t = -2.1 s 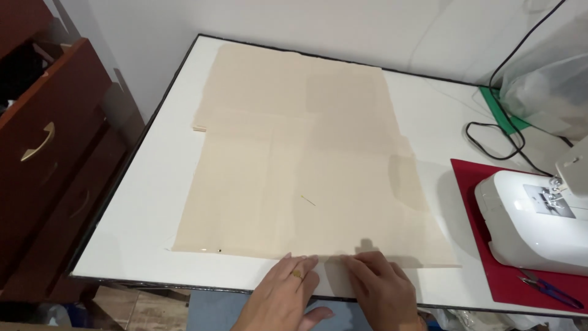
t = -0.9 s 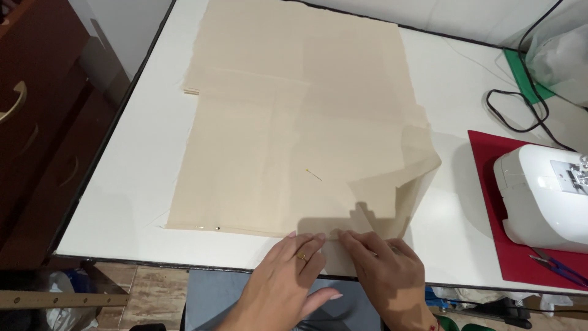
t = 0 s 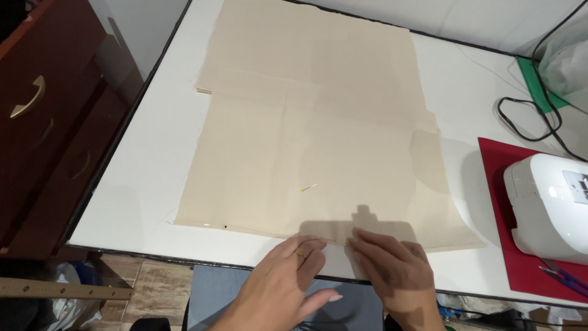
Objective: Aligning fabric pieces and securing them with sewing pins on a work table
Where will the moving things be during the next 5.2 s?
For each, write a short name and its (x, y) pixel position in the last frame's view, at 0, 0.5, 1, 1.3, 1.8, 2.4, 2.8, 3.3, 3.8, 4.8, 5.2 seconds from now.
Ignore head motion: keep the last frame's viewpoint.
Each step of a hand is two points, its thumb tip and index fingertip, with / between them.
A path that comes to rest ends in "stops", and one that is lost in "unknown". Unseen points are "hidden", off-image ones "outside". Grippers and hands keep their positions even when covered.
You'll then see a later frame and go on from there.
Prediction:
beige fabric piece with pinned hem: (317, 170) (316, 171) (276, 170) (277, 164) (279, 162) (276, 166) (278, 164) (273, 164) stops
yellow-headed sewing pin: (338, 243) (284, 244) stops
left hand: (340, 298)/(327, 252) (279, 230)/(257, 185) (235, 233)/(216, 192) (320, 293)/(315, 254) (339, 314)/(320, 252) (354, 321)/(331, 253) (360, 321)/(349, 256) (373, 321)/(363, 257) (384, 316)/(377, 255) (407, 321)/(400, 259) (410, 324)/(404, 260)
right hand: (363, 256)/(351, 242) (350, 267)/(340, 239) (324, 261)/(329, 257) (330, 258)/(332, 253) (345, 254)/(351, 258) (359, 259)/(368, 263) (371, 260)/(380, 263) (387, 260)/(392, 265) (399, 262)/(403, 263) (411, 260)/(414, 264) (412, 258)/(425, 264)

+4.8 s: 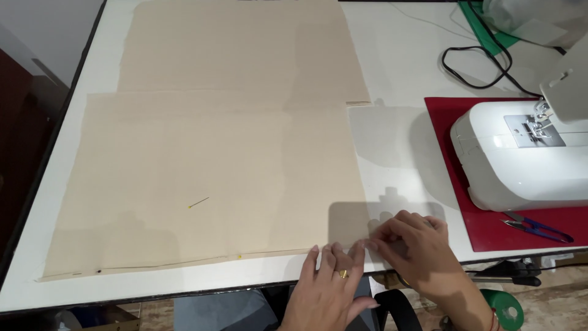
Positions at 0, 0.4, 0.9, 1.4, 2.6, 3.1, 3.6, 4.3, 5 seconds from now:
beige fabric piece with pinned hem: (210, 179) (210, 177) (217, 178) (225, 174) (205, 175) (203, 175) (203, 175) (202, 177) (208, 180)
yellow-headed sewing pin: (198, 202) (198, 202) (198, 202) (200, 210) (370, 190) (372, 238) (360, 239) (357, 243) (365, 245)
left hand: (379, 305)/(358, 245) (382, 307)/(362, 244) (393, 302)/(370, 240) (358, 266)/(369, 245) (383, 300)/(366, 236) (387, 301)/(362, 242) (373, 302)/(352, 263) (373, 303)/(351, 265) (374, 309)/(354, 272)
right hand: (372, 243)/(377, 245) (371, 240)/(386, 243) (323, 213)/(320, 199) (194, 208)/(199, 211) (387, 193)/(377, 190) (386, 249)/(375, 240) (380, 253)/(370, 237) (383, 254)/(365, 240) (391, 253)/(373, 238)

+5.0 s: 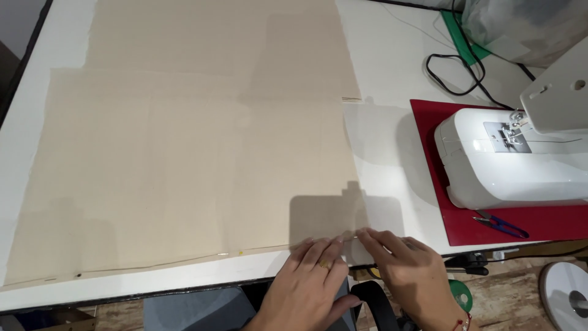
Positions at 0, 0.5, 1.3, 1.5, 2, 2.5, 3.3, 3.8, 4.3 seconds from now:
beige fabric piece with pinned hem: (193, 165) (195, 163) (199, 168) (199, 168) (197, 166) (196, 164) (205, 174) (236, 176) (265, 177)
left hand: (360, 297)/(342, 262) (357, 293)/(339, 261) (361, 298)/(337, 265) (359, 297)/(337, 259) (360, 293)/(336, 262) (361, 292)/(336, 261) (345, 267)/(337, 267) (197, 200)/(222, 198) (153, 259)/(193, 243)
right hand: (377, 244)/(361, 230) (366, 237)/(356, 231) (359, 239)/(352, 233) (366, 238)/(356, 235) (367, 236)/(357, 232) (361, 236)/(353, 236) (370, 257)/(367, 236) unknown

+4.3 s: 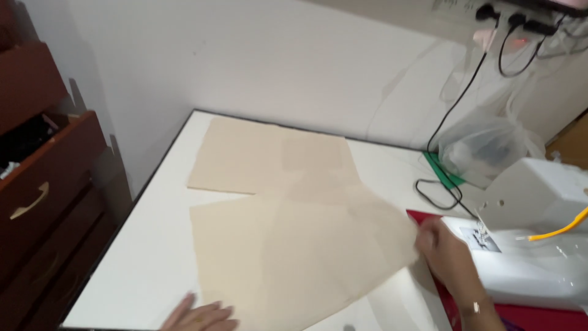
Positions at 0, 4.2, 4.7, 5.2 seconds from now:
beige fabric piece with pinned hem: (299, 257) (401, 170) stops
plain beige fabric piece: (274, 158) (319, 170) (316, 164) (292, 162)
right hand: (422, 238)/(421, 235) (347, 200)/(343, 194) (361, 196)/(350, 191) (350, 192)/(344, 186)

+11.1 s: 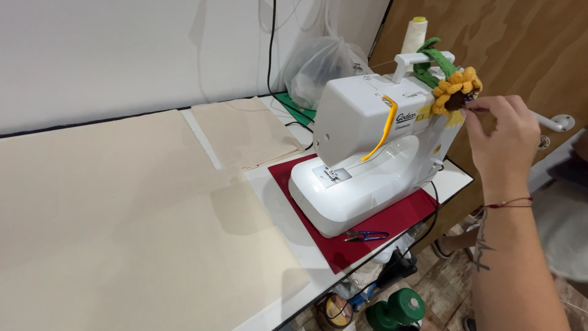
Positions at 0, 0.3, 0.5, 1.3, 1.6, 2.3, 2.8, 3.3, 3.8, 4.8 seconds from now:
plain beige fabric piece: (138, 253) (138, 253) (138, 253) (138, 253) (138, 253) (161, 299) (161, 295) (160, 297) (157, 298) (152, 304)
bunch of dark-headed sewing pins: (466, 104) (475, 107) (460, 139) (157, 290) stops
right hand: (467, 110)/(471, 106) (483, 109)/(484, 109) (458, 138)/(462, 137) (165, 266)/(159, 269) outside outside outside outside outside outside

